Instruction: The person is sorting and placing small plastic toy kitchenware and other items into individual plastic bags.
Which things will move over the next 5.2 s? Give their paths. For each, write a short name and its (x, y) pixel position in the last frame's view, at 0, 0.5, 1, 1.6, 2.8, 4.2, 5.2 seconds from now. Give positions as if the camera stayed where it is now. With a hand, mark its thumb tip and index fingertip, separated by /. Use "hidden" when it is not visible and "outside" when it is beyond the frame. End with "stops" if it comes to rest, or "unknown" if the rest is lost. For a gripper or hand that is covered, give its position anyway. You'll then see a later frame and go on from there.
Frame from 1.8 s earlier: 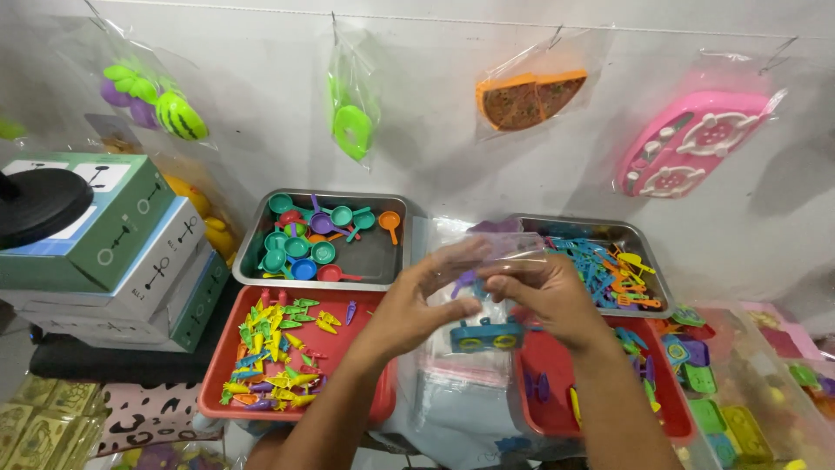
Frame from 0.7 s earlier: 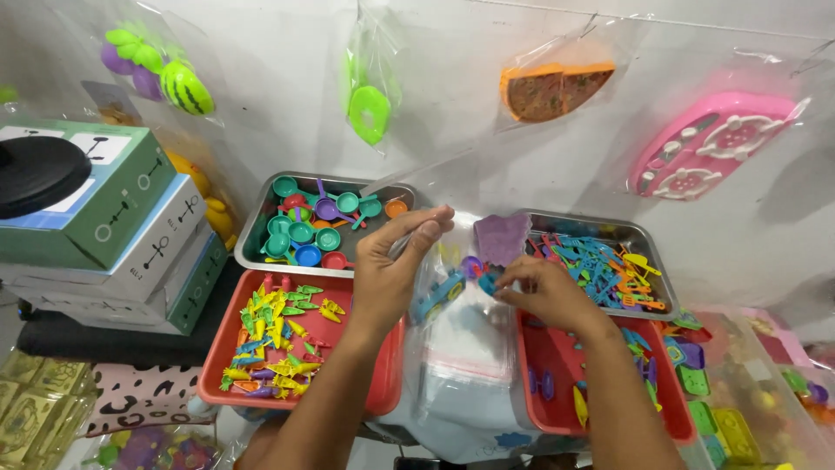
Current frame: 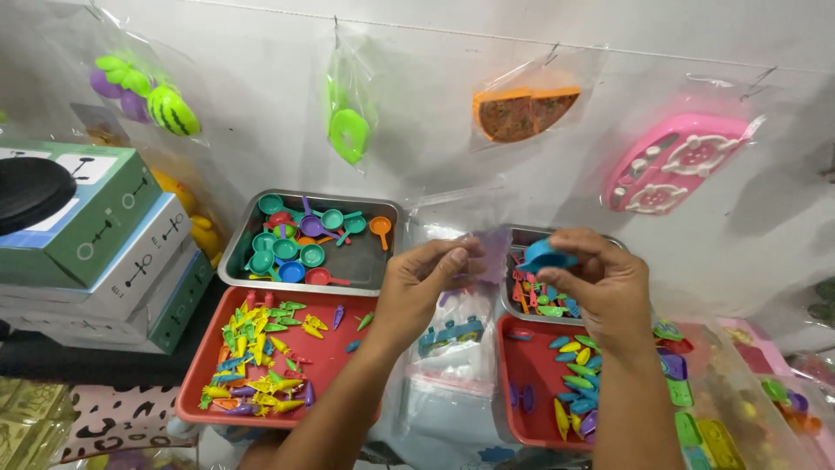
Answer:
clear plastic bag: (454, 268) (477, 277) (492, 285) (485, 300) (484, 289) (475, 288) (485, 290)
blue toy stove: (450, 336) (464, 328) (468, 340) (463, 346) (474, 353) (467, 343) (475, 341)
blue toy pot: (543, 257) (559, 246) (537, 269) (526, 276) (492, 273) (494, 273) (486, 279)
left hand: (464, 251)/(476, 243) (494, 279)/(503, 266) (511, 306)/(518, 292) (504, 305)/(509, 296) (492, 286)/(506, 279) (451, 247)/(494, 252) (501, 317)/(500, 290)
right hand: (535, 277)/(550, 241) (576, 263)/(593, 245) (549, 282)/(553, 270) (540, 289)/(544, 274) (516, 278)/(512, 267) (518, 278)/(528, 270) (515, 267)/(515, 252)

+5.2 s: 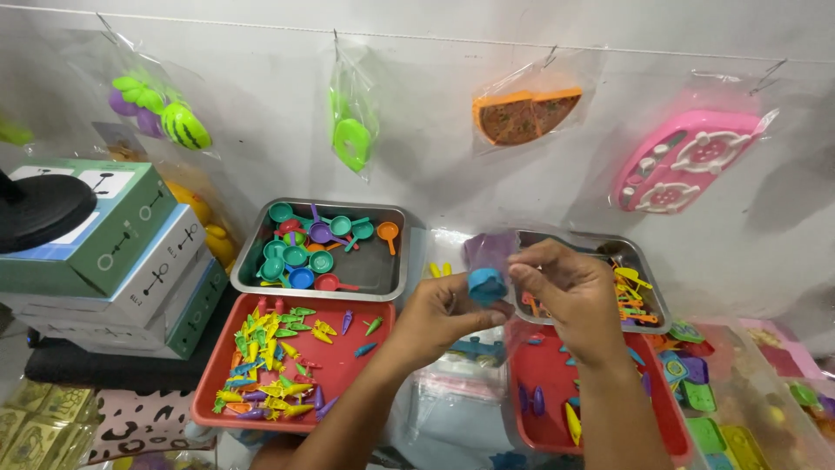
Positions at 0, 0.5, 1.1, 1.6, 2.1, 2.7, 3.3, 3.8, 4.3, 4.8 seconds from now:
clear plastic bag: (485, 298) (511, 283) (502, 277) (489, 265) (478, 261) (399, 247) (390, 239) (414, 238) (466, 246) (479, 247)
blue toy stove: (476, 349) (498, 358) (496, 347) (479, 338) (472, 328) (405, 290) (396, 295) (410, 313) (443, 327) (446, 327)
blue toy pot: (485, 286) (514, 276) (509, 310) (472, 296) (459, 296) (380, 260) (376, 267) (399, 279) (436, 299) (438, 303)
purple toy frying pan: hidden (459, 283) (459, 283) (459, 283) (459, 283) (459, 283) (460, 275) (460, 269) (546, 183) (468, 211)
left hand: (502, 324)/(501, 297) (508, 365)/(521, 321) (497, 344)/(508, 309) (486, 333)/(486, 300) (482, 333)/(476, 298) (411, 266)/(409, 246) (398, 266)/(401, 249) (416, 289)/(422, 266) (453, 317)/(460, 299) (454, 323)/(464, 302)
right hand: (513, 274)/(513, 258) (549, 252)/(548, 247) (521, 283)/(518, 252) (495, 307)/(503, 295) (493, 295)/(496, 281) (493, 291)/(492, 270) (464, 300)/(456, 287) (484, 262)/(485, 249) (630, 178)/(643, 156) (522, 205)/(528, 187)

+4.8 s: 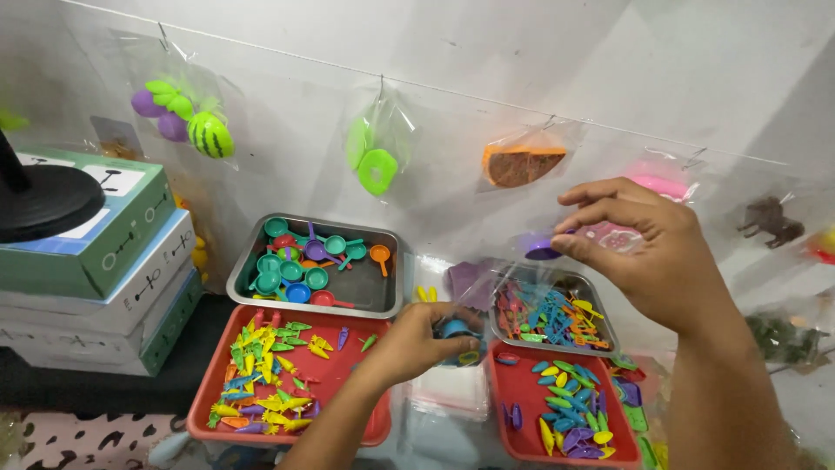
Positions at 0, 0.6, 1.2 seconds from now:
purple toy frying pan: (543, 251) (520, 266) (489, 312)
left hand: (470, 349)/(477, 330) (471, 347)/(477, 327) (475, 333)/(473, 327)
right hand: (558, 248)/(563, 234) (535, 246)/(532, 245) (553, 211)/(547, 189)

